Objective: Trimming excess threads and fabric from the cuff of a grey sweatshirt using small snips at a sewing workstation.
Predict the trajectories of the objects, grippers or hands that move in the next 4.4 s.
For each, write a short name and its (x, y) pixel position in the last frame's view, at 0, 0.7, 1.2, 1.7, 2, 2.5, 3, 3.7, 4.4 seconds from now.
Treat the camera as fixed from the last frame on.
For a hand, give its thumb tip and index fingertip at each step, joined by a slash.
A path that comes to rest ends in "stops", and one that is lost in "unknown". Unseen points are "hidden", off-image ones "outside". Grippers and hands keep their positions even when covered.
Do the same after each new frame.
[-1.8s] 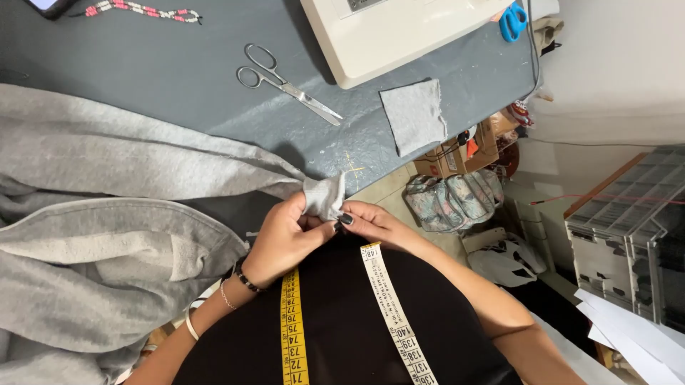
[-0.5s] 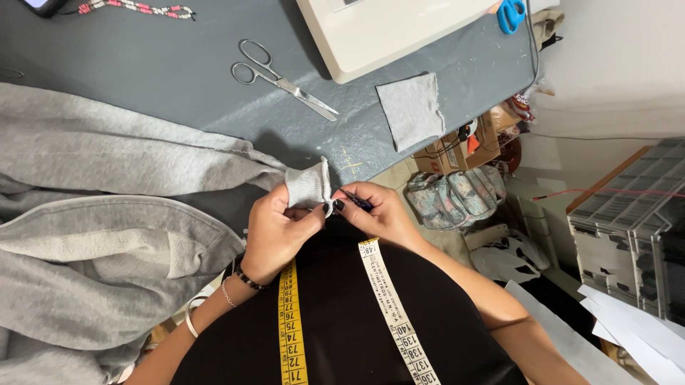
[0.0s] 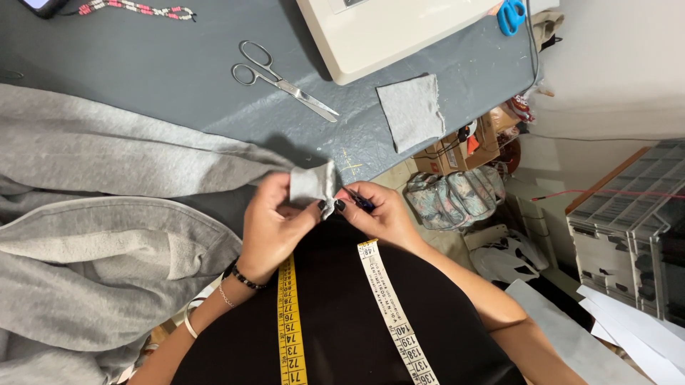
grey sweatshirt: (118, 217) (118, 216) (118, 215) (118, 215) (119, 215) (137, 211) (138, 212) (141, 214) (144, 213)
small blue thread snips: (358, 198) (353, 204) (350, 198) (348, 192) (350, 167) (360, 167) (354, 166) (364, 188) (355, 189)
left hand: (318, 202)/(305, 184) (323, 208)/(321, 202) (318, 206)/(320, 198) (323, 202)/(323, 197) (328, 180)/(327, 174) (337, 181)/(335, 175) (334, 178)/(333, 172) (341, 177)/(338, 174) (341, 177)/(338, 177)
right hand: (337, 205)/(337, 201) (327, 206)/(329, 200) (333, 205)/(333, 201) (335, 199)/(331, 197) (337, 175)/(333, 172) (344, 177)/(347, 176) (343, 175)/(341, 172) (362, 173)/(356, 197) (353, 177)/(352, 194)

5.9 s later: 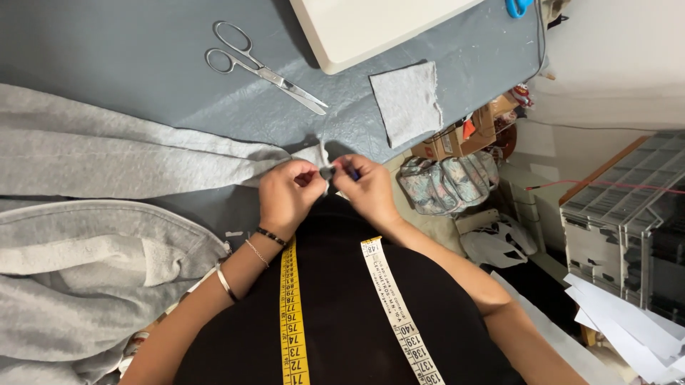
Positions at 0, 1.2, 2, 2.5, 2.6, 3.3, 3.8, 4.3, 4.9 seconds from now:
grey sweatshirt: (107, 220) (114, 220) (116, 219) (120, 219) stops
small blue thread snips: (351, 172) (349, 170) (345, 193) (345, 195) (344, 193) (340, 189) stops
right hand: (334, 170)/(332, 167) (326, 174)/(325, 173) (343, 181)/(332, 203) (341, 181)/(336, 205) (339, 178)/(336, 203) (333, 180)/(335, 199) (339, 180)/(338, 199) (342, 181)/(339, 200) (333, 181)/(337, 198)

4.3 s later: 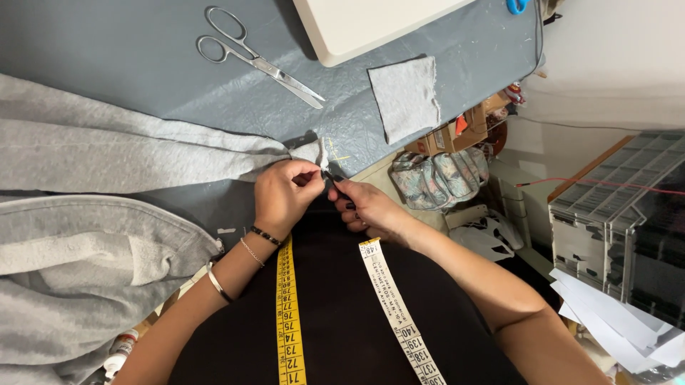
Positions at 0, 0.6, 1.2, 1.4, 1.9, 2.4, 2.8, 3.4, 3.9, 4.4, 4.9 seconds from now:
small blue thread snips: (338, 189) (335, 185) (338, 182) (339, 182) (365, 174) (348, 173) (347, 175) (344, 172) stops
right hand: (337, 178)/(334, 196) (328, 177)/(331, 195) (335, 178)/(340, 200) (338, 178)/(342, 201) (341, 178)/(344, 168) (328, 177)/(326, 172) (325, 177)/(324, 173) (329, 173)/(328, 168) stops

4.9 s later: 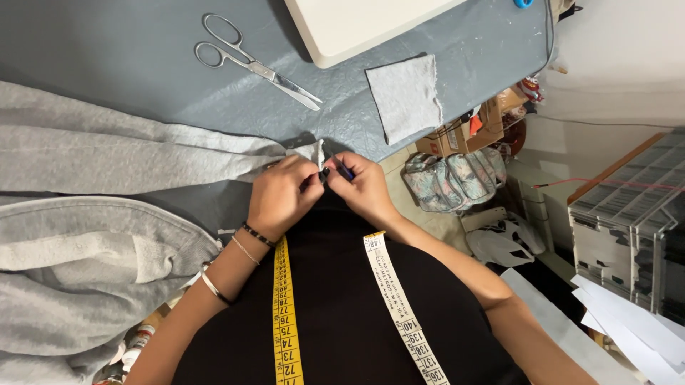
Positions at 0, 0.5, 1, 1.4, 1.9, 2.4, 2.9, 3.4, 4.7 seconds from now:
small blue thread snips: (344, 169) (348, 166) (339, 185) (333, 178) (331, 177) (334, 180) (358, 175) (347, 159) (358, 175)
left hand: (321, 178)/(317, 176) (320, 170)/(318, 168) (318, 169)/(316, 165) (318, 168)/(316, 166) (319, 168)/(316, 164) (318, 169)/(315, 165) (317, 169)/(312, 167) (317, 172)/(315, 168) (318, 162)/(316, 165)
right hand: (327, 172)/(325, 168) (329, 167)/(331, 164) (337, 174)/(332, 196) (333, 172)/(330, 193) (332, 172)/(333, 194) (334, 176)/(334, 197) (331, 175)/(335, 168) (327, 166)/(325, 164) (361, 155)/(351, 172)

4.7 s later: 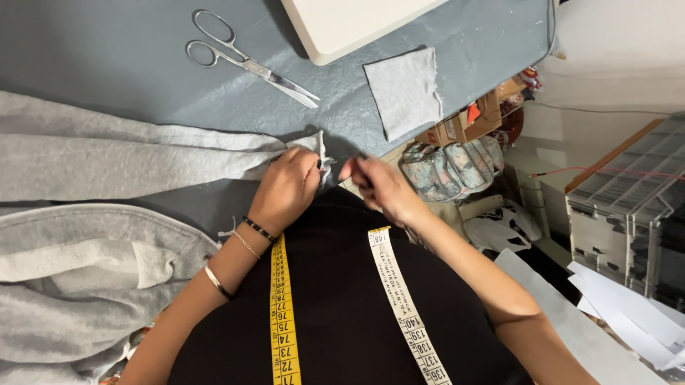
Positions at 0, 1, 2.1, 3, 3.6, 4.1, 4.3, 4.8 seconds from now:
small blue thread snips: (359, 175) (339, 180) (338, 178) (337, 181) (335, 178) (348, 169) stops
right hand: (361, 155)/(351, 172) (339, 169)/(335, 195) (336, 172)/(337, 195) (336, 173)/(336, 196) (333, 174)/(338, 196) (326, 168)/(327, 162) (327, 168)/(327, 165) (331, 169)/(333, 167)

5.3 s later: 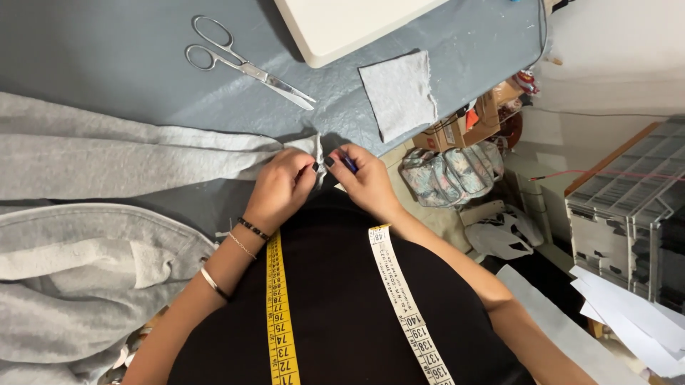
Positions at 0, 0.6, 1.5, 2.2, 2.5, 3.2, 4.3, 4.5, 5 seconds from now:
grey sweatshirt: (103, 224) (105, 222) (107, 222) (107, 223) (101, 222) (91, 223) (65, 222) (62, 221) (55, 213)
small blue thread snips: (347, 161) (336, 176) (332, 174) (328, 173) (357, 170) (341, 166) (328, 148) (308, 138) (294, 180)
left hand: (314, 164)/(314, 164) (314, 162)/(314, 161) (314, 164)/(312, 164) (314, 163)/(311, 168) (313, 164)/(312, 167) (318, 177)/(311, 176) (321, 195)/(286, 190) (317, 177)/(284, 174) (234, 197)/(231, 193)
right hand: (331, 162)/(331, 158) (338, 169)/(330, 195) (334, 169)/(327, 192) (329, 168)/(331, 192) (333, 169)/(334, 169) (328, 166)/(327, 161) (331, 149)/(303, 145) (311, 149)/(298, 136) (282, 200)/(274, 187)

